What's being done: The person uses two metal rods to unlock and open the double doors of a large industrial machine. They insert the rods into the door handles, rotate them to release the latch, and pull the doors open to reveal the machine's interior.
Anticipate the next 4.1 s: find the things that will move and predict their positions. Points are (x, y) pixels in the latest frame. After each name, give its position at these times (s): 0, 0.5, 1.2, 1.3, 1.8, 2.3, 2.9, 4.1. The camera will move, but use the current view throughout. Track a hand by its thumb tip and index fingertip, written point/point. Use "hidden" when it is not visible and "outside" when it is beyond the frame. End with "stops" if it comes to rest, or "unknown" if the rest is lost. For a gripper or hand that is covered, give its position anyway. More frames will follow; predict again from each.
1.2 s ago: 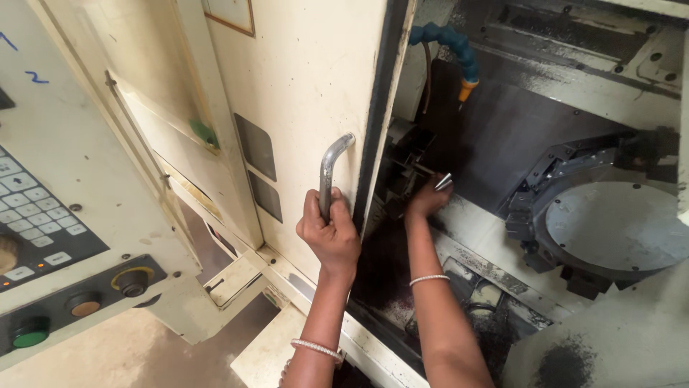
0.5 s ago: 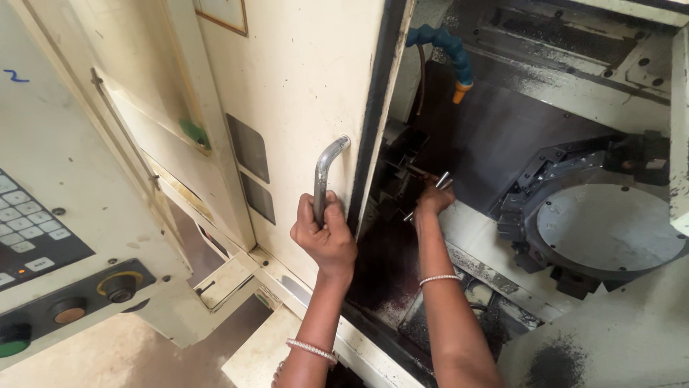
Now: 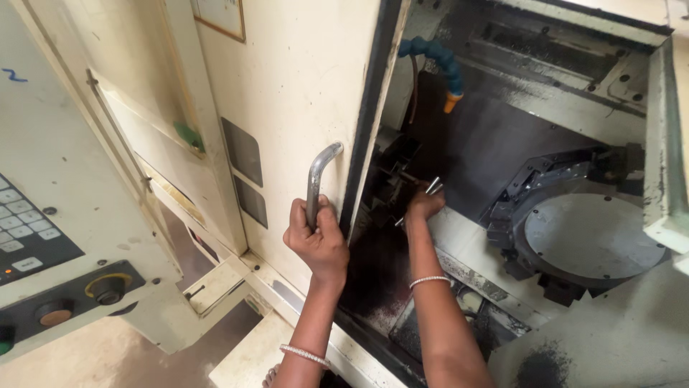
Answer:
cream sliding machine door with handle and warning label: (293, 140) (293, 140) (300, 170) (306, 183) (382, 209) (419, 227) (408, 212) (408, 212)
thin metal rod: (419, 202) (416, 207) outside outside outside outside outside outside
left hand: (319, 197)/(321, 221) (320, 196)/(322, 215) (354, 214)/(352, 239) (372, 230)/(372, 253) (523, 336)/(508, 362) outside outside outside
right hand: (424, 184)/(428, 180) (419, 190)/(420, 188) outside outside outside outside outside outside

